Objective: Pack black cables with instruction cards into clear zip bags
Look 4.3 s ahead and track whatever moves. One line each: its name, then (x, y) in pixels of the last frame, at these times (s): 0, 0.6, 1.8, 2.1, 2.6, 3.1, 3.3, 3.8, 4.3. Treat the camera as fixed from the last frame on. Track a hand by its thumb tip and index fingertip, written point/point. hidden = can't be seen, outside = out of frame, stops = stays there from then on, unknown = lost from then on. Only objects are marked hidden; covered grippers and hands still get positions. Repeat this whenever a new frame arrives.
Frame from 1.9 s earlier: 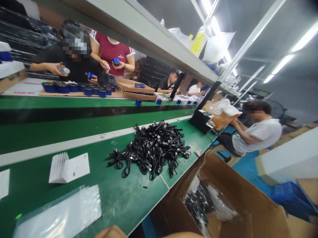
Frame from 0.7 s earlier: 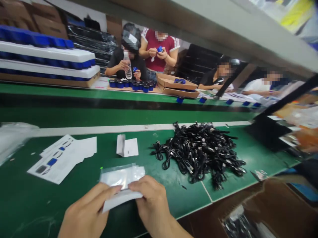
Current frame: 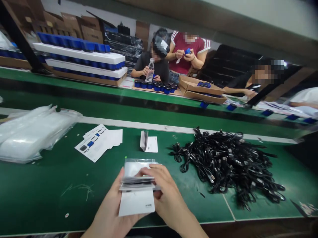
bunch of instruction cards: (137, 194) (154, 175) (150, 148) stops
bunch of instruction cards: (93, 143) (93, 143) (93, 143) (103, 131) (103, 133) (100, 132) (93, 139) (86, 141) (60, 166)
left hand: (125, 166)/(147, 169) (128, 192)/(126, 156) (123, 150)/(125, 144) (117, 141)/(119, 123) (122, 134)/(121, 127) (98, 132)/(106, 129) (91, 151)/(97, 144) (97, 160)/(96, 147) (57, 157)/(60, 149)
right hand: (146, 195)/(142, 173) (151, 171)/(148, 172) (163, 166)/(157, 165) (163, 169)/(157, 168) (164, 172)/(158, 171) (153, 183)/(145, 184) (112, 170)/(104, 169) (99, 144)/(108, 132) (91, 160)/(88, 160)

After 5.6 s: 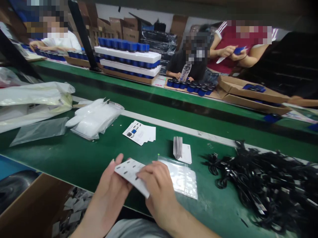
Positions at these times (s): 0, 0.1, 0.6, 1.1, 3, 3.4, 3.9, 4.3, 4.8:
bunch of instruction cards: (132, 176) (136, 189) (163, 195) (166, 199) (187, 204) (198, 189) (191, 151) (187, 150) (185, 148)
left hand: (115, 159)/(122, 153) (131, 163)/(136, 156) (144, 175)/(167, 172) (172, 202)/(174, 179) (188, 217)/(189, 235) (174, 186)/(177, 189) (179, 168)/(175, 159) (183, 162)/(172, 144) (168, 170)/(165, 164)
right hand: (145, 179)/(135, 178) (146, 198)/(134, 193) (176, 200)/(173, 205) (177, 202)/(173, 204) (198, 200)/(194, 214) (204, 188)/(197, 191) (198, 154)/(194, 153) (193, 155)/(184, 149) (190, 184)/(187, 171)

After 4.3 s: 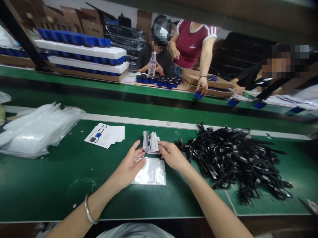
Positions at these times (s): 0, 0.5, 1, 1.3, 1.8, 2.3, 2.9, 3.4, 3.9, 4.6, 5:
clear zip bag: hidden (145, 172) (143, 173) (140, 174) (144, 184) (143, 187) (146, 181) (149, 181) (144, 176) (133, 171) (132, 172)
left hand: (146, 156)/(139, 141) (137, 168)/(134, 162) (133, 163)/(134, 164) (132, 169)/(131, 172) (140, 190)/(143, 187) (140, 190)/(147, 187) (148, 186)/(145, 191) (149, 185)/(141, 196) (140, 186)/(134, 197) (138, 176)/(134, 190) (138, 177)/(133, 191)
right hand: (159, 147)/(151, 143) (157, 175)/(155, 163) (153, 173)/(152, 163) (149, 177)/(147, 168) (142, 188)/(144, 193) (145, 186)/(138, 196) (150, 189)/(145, 198) (154, 191)/(150, 185) (156, 186)/(157, 194) (155, 138)/(157, 145) (154, 140)/(156, 146)

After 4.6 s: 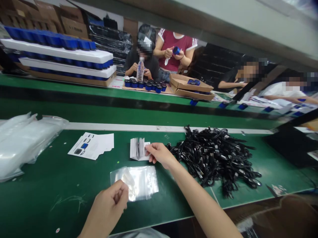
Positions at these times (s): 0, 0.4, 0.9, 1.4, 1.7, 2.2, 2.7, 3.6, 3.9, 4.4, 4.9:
clear zip bag: (124, 182) (123, 183) (110, 170) (106, 168) (114, 170) (122, 174) (124, 185) (124, 181) (124, 182) (125, 183) (131, 187)
folded instruction card: (147, 149) (147, 149) (124, 196) (132, 195) (130, 192) (131, 186) (127, 187) (124, 182) (124, 183) (124, 185) (130, 189)
coiled black cable: hidden hidden hidden hidden hidden hidden (173, 154) (176, 157) (146, 189) (145, 204) (137, 191)
left hand: (129, 187)/(125, 202) (129, 188)/(124, 203) (113, 175)/(114, 183) (105, 175)/(106, 184) (117, 186)/(117, 198) (128, 194)/(129, 199) (132, 205)/(137, 206) (137, 188)/(137, 198) (134, 188)/(135, 195) (134, 202)/(138, 206) (137, 207)/(141, 211)
right hand: (145, 145)/(147, 152) (144, 147)/(146, 153) (136, 199)/(134, 208) (132, 203)/(127, 210) (139, 197)/(133, 203) (140, 199)/(137, 209) (136, 192)/(133, 191) (178, 150)/(175, 152) (145, 195)/(146, 206) (149, 216)/(140, 212) (143, 194)/(144, 199)

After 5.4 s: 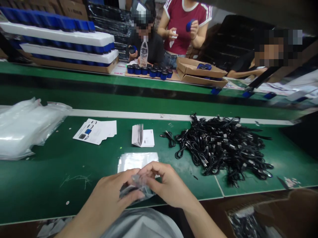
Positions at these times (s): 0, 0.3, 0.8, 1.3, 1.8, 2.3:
clear zip bag: (135, 186) (136, 189) (136, 190) (136, 185) (138, 180) (140, 181)
folded instruction card: (134, 188) (134, 192) (135, 191) (135, 187) (138, 183) (140, 184)
coiled black cable: (133, 188) (134, 191) (137, 190) (138, 185) (139, 183) (142, 184)
left hand: (140, 188)/(141, 175) (133, 174)/(136, 169) (135, 176)/(142, 185) (143, 183)/(139, 168) (131, 166)/(131, 170) (130, 173)/(131, 178)
right hand: (146, 178)/(140, 176) (146, 185)/(147, 175) (142, 198)/(145, 199) (143, 172)/(147, 179) (150, 169)/(151, 175) (151, 172)/(150, 178)

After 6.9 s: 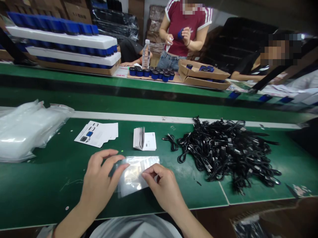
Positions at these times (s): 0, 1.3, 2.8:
clear zip bag: (133, 177) (125, 177) (120, 162)
left hand: (125, 163)/(123, 161) (136, 186)/(137, 197) (119, 162)/(121, 167)
right hand: (145, 173)/(144, 180) (143, 185)/(134, 183) (156, 141)/(157, 150)

